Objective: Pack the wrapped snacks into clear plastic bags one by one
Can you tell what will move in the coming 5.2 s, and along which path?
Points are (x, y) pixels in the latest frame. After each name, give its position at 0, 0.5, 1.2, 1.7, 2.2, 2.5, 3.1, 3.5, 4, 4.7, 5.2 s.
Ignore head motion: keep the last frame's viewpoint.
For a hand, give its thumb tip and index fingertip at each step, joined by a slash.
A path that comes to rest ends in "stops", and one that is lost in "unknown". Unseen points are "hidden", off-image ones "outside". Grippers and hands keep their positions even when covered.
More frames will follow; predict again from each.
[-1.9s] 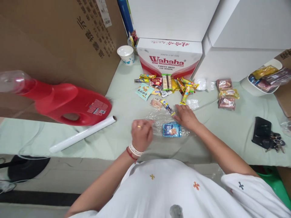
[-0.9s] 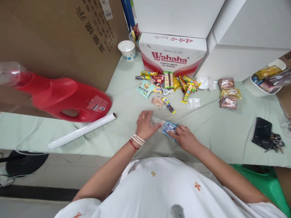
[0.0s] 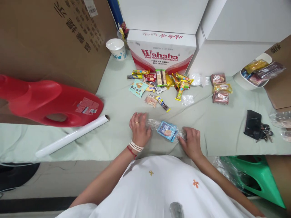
blue biscuit packet: (167, 131) (168, 130) (163, 126) (168, 126) (169, 128) (211, 100) (206, 95) stops
clear plastic wrap: (162, 128) (163, 127) (161, 126) (168, 126) (169, 128) (210, 101) (206, 95) stops
white paper cup: (116, 48) (116, 48) (116, 48) (116, 48) (116, 48) (116, 48) (116, 48) (118, 50) (152, 107) (163, 120) (169, 123)
white bunch of plastic bags: hidden hidden hidden hidden hidden hidden hidden hidden (154, 110) (175, 107) (192, 106)
left hand: (150, 127)/(151, 117) (161, 137)/(171, 133) (159, 128)/(160, 129) (170, 132)/(174, 126) (163, 141)/(173, 130) (148, 140)/(154, 135) (120, 67)/(121, 63) (119, 53)/(120, 54) (145, 121)/(152, 117) (154, 130)/(159, 126) (157, 132)/(165, 130)
right hand: (180, 136)/(182, 130) (176, 129)/(177, 132) (166, 130)/(162, 125) (178, 122)/(177, 119) (175, 128)/(174, 126) (213, 106)/(213, 105) (203, 119)/(202, 117) (212, 125)/(211, 123) (179, 112)/(174, 107) (163, 123)/(158, 118) (192, 101)/(187, 95)

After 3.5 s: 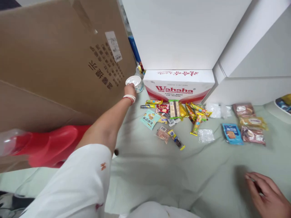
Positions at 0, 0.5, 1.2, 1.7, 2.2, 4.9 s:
white paper cup: (135, 84) (165, 151) (178, 169) (185, 173) (195, 183) hidden
white bunch of plastic bags: hidden (166, 151) (191, 155) (215, 158) (236, 123) (238, 122)
clear plastic bowl: (140, 73) (140, 73) (140, 73) (140, 73) (140, 73) (130, 106)
bunch of assorted wrapped snacks: (140, 69) (140, 69) (140, 69) (140, 69) (140, 69) (134, 100)
left hand: (136, 87)/(137, 87) (156, 171)/(164, 166) (166, 182)/(172, 176) (170, 186)/(180, 185) (175, 194)/(187, 197) (136, 118)/(137, 117)
right hand: (247, 180)/(244, 175) (202, 175)/(194, 166) (177, 170)/(171, 160) (219, 159)/(210, 148) (255, 151)/(250, 136) unknown

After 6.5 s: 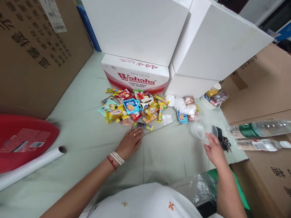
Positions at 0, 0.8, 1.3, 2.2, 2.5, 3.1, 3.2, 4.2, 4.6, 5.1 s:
thin clear plastic bag: (167, 119) (159, 135) (152, 145) (146, 153) (145, 153) (144, 149) (144, 153) (137, 150) (140, 150) (140, 149)
left hand: (141, 140)/(145, 136) (145, 146)/(144, 147) (137, 148)/(136, 151) (142, 158)/(143, 161) (142, 152)/(141, 156) (122, 149)/(122, 156) (122, 152)/(120, 156) (150, 169)/(148, 168) (148, 169)/(146, 169) (149, 166)/(147, 167)
right hand: (205, 142)/(203, 136) (159, 141)/(161, 143) (159, 139)/(161, 141) (143, 146)/(146, 150) (142, 149)/(146, 152) (160, 148)/(163, 149) (161, 149)/(164, 152) (149, 156)/(152, 159) (152, 155)/(156, 157) (153, 153)/(156, 155)

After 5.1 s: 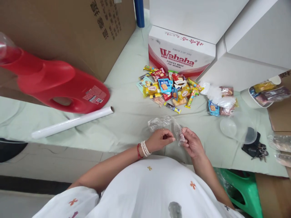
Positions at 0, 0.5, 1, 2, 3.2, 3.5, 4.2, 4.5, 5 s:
thin clear plastic bag: (167, 125) (168, 125) (168, 124) (172, 126) (168, 127) (166, 132) (168, 136) (171, 134) (172, 131)
left hand: (176, 140)/(172, 141) (172, 137)/(169, 139) (170, 136)/(168, 137) (167, 130)/(164, 126) (165, 128)/(164, 129) (159, 123)/(159, 128) (170, 129)/(165, 117) (150, 103)/(150, 109) (166, 109)/(165, 115)
right hand: (182, 131)/(183, 134) (183, 131)/(183, 135) (180, 135)/(179, 138) (180, 141)/(182, 144) (170, 132)/(170, 135) (175, 133)/(175, 132) (173, 124)/(173, 126) (179, 121)/(180, 124) (180, 121)/(180, 124)

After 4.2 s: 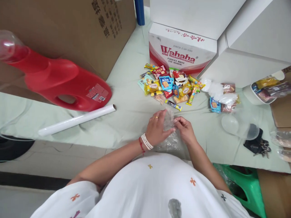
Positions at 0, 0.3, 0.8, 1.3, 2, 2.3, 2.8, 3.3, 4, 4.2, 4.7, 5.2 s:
thin clear plastic bag: (170, 132) (173, 130) (173, 127) (172, 122) (173, 123) (171, 121) (171, 121) (172, 121) (171, 128) (170, 131) (180, 134) (181, 132)
left hand: (171, 125)/(166, 113) (151, 100)/(151, 106) (168, 106)/(167, 111) (171, 135)/(175, 136) (174, 140)/(177, 139) (185, 146)/(182, 142) (179, 139)/(177, 142) (177, 136)/(173, 138) (174, 130)/(174, 133) (170, 115)/(172, 111) (173, 118)/(179, 116) (174, 119)/(177, 116)
right hand: (174, 120)/(174, 123) (180, 117)/(181, 120) (182, 118)/(182, 121) (185, 116)/(184, 117) (187, 139)/(187, 141) (186, 139)/(184, 140) (188, 136)/(184, 139) (181, 135)/(181, 138) (179, 132)/(180, 127) (179, 136)/(180, 128) (187, 116)/(191, 110) (194, 118)/(192, 114)

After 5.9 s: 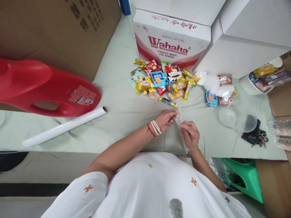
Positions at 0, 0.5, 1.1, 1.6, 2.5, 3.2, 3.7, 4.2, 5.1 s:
thin clear plastic bag: (181, 126) (181, 126) (173, 115) (165, 114) (164, 119) (166, 118) (164, 112) (167, 117) (176, 128)
left hand: (181, 112)/(177, 115) (183, 119)/(180, 120) (170, 121)/(167, 122) (150, 113)/(147, 114) (154, 125)/(150, 126) (160, 122)/(154, 121) (162, 120)/(155, 121) (148, 124)/(143, 113) (171, 122)/(170, 125)
right hand: (183, 128)/(179, 125) (185, 121)/(182, 120) (178, 119)/(179, 122) (181, 117)/(184, 118) (168, 116)/(170, 118) (173, 114)/(176, 115) (187, 109)/(183, 111) (184, 110)/(186, 112) (181, 133)/(182, 135)

